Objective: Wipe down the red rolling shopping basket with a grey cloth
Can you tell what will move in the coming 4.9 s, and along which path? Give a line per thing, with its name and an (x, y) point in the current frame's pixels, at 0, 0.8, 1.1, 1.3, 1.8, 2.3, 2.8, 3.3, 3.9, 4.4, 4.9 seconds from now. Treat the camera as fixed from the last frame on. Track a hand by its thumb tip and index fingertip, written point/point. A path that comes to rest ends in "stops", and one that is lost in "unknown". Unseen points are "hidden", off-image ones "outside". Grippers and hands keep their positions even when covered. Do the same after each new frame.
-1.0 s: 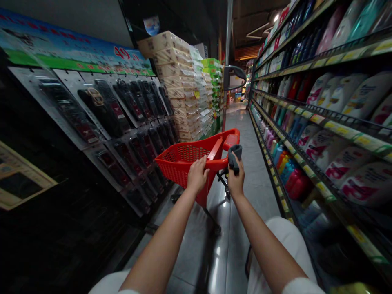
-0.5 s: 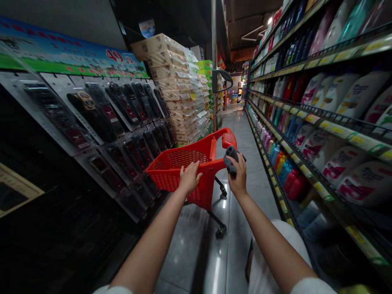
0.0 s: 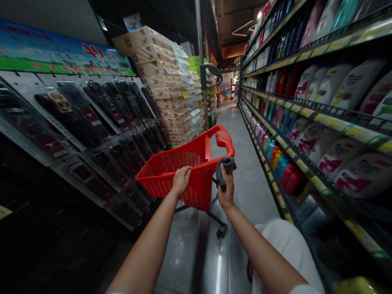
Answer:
red rolling shopping basket: (183, 171) (186, 171) (188, 170) (189, 168) (190, 167) (191, 166) (188, 169) (188, 170) (185, 175) stops
grey cloth with yellow patch: (224, 170) (220, 176) (216, 192) (215, 177) (213, 194) (214, 201) (214, 176) (221, 174) (222, 172) (223, 169) (230, 157)
left hand: (190, 171)/(193, 169) (193, 169)/(196, 169) (192, 169)/(195, 169) (192, 168)/(195, 168) (196, 173)/(193, 165) (196, 173)/(195, 164) (196, 172)/(197, 164) (203, 172)/(203, 165) (200, 173)/(203, 165) (197, 170)/(203, 166) (202, 177)/(203, 167)
right hand: (221, 178)/(223, 162) (216, 181)/(222, 170) (211, 193)/(216, 182) (209, 185)/(218, 173) (208, 199)/(216, 189) (209, 204)/(216, 194) (208, 188)/(217, 170) (215, 187)/(222, 169) (214, 183)/(221, 166) (216, 181)/(221, 163) (224, 169)/(221, 153)

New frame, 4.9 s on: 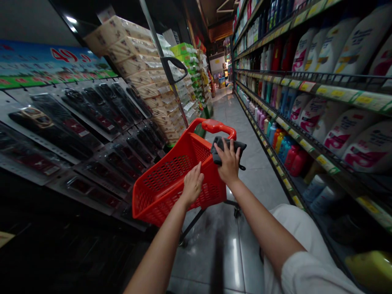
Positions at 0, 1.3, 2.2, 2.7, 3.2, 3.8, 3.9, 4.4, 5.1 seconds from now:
red rolling shopping basket: (183, 175) (186, 170) (189, 168) (190, 167) (190, 169) (189, 169) (188, 169) (186, 175) (193, 184)
grey cloth with yellow patch: (227, 149) (208, 184) (219, 189) (219, 197) (222, 192) (227, 185) (226, 175) (215, 174) (249, 137)
left hand: (200, 174)/(200, 163) (174, 192)/(177, 187) (176, 190)/(178, 185) (177, 190)/(178, 185) (179, 189)/(179, 185) (179, 190)/(179, 185) (179, 190)/(179, 185) (179, 195)/(180, 191) (186, 206)/(186, 199)
right hand: (221, 162)/(216, 146) (208, 195)/(197, 190) (214, 200)/(217, 183) (218, 194)/(221, 188) unknown

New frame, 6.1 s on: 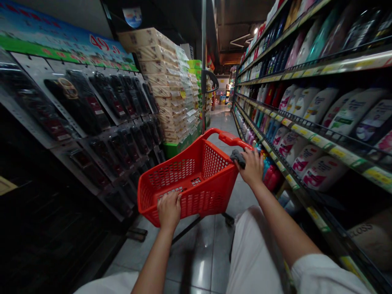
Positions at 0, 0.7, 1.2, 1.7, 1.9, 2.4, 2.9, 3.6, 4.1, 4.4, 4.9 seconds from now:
grey cloth with yellow patch: (241, 158) (222, 174) (236, 166) (205, 188) (218, 181) (229, 174) (240, 166) (245, 163) (240, 168) (210, 187) (204, 192)
left hand: (179, 195)/(180, 195) (180, 196)/(179, 196) (181, 197)/(181, 196) (180, 202)/(180, 195) (180, 202)/(180, 197) (181, 201)/(180, 198) (181, 201)/(180, 195) (180, 201)/(179, 196) (181, 201)/(180, 196) (181, 203)/(181, 196) (155, 220)/(155, 204)
right hand: (236, 163)/(238, 154) (222, 182)/(213, 170) (232, 175)/(223, 163) (198, 197)/(187, 189) (213, 187)/(203, 182) (224, 183)/(215, 175) (233, 174)/(225, 165) (241, 168)/(232, 162) (233, 176)/(224, 166) (206, 197)/(195, 186) (200, 202)/(188, 191)

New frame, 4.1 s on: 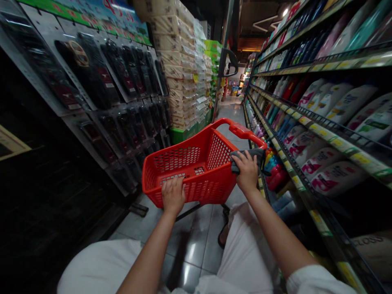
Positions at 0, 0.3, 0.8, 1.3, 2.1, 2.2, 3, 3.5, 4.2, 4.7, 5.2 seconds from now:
red rolling shopping basket: (196, 169) (198, 168) (199, 166) (199, 168) (201, 172) (203, 172) (201, 170) (197, 171) (193, 159) stops
grey cloth with yellow patch: (247, 160) (214, 175) (207, 179) (206, 178) (183, 187) (170, 190) (179, 187) (228, 172) (194, 178) (182, 186) (192, 184)
left hand: (183, 185)/(183, 179) (183, 186)/(184, 180) (157, 198)/(158, 184) (154, 201)/(158, 184) (152, 200)/(157, 186) (152, 202)/(156, 186) (151, 202)/(156, 186) (156, 194)/(158, 183) (160, 182)/(164, 178) (163, 180)/(167, 177) (164, 180)/(168, 177)
right hand: (239, 167)/(232, 157) (209, 184)/(199, 172) (203, 189)/(191, 176) (199, 188)/(188, 177) (176, 194)/(166, 186) (162, 197)/(153, 190) (174, 197)/(159, 188) (224, 183)/(218, 168) (195, 192)/(184, 178) (184, 198)/(169, 189) (191, 199)/(185, 180)

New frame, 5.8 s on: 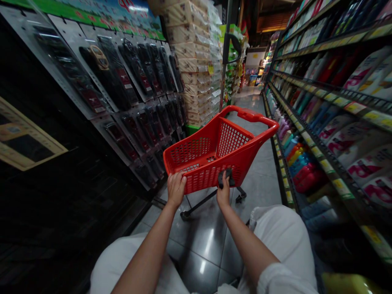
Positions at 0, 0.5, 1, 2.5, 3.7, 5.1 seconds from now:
grey cloth with yellow patch: (225, 177) (229, 177) hidden (242, 161) (186, 187) (203, 193)
left hand: (184, 178)/(187, 175) (186, 177)/(189, 173) (186, 177)/(189, 173) (187, 178)/(190, 172) (176, 184)/(183, 175) (178, 182)/(185, 176)
right hand: (220, 187)/(225, 172) (224, 178)/(234, 169) unknown

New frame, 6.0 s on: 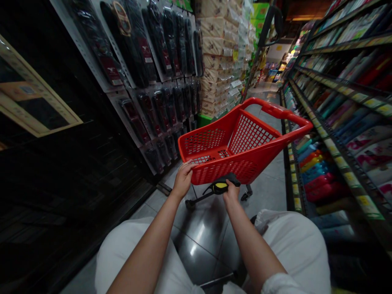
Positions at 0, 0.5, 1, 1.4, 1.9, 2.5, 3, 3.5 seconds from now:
grey cloth with yellow patch: (225, 183) (224, 179) (221, 181) (245, 172) (228, 180) (229, 173) hidden hidden
left hand: (192, 171)/(198, 165) (191, 170)/(196, 165) (191, 169)/(197, 165) (213, 164)/(217, 155) stops
right hand: (226, 179)/(229, 179) (227, 172)/(231, 172) (220, 180)/(223, 174) (244, 172)/(249, 164) (230, 175)/(234, 170) (232, 170)/(237, 165) unknown

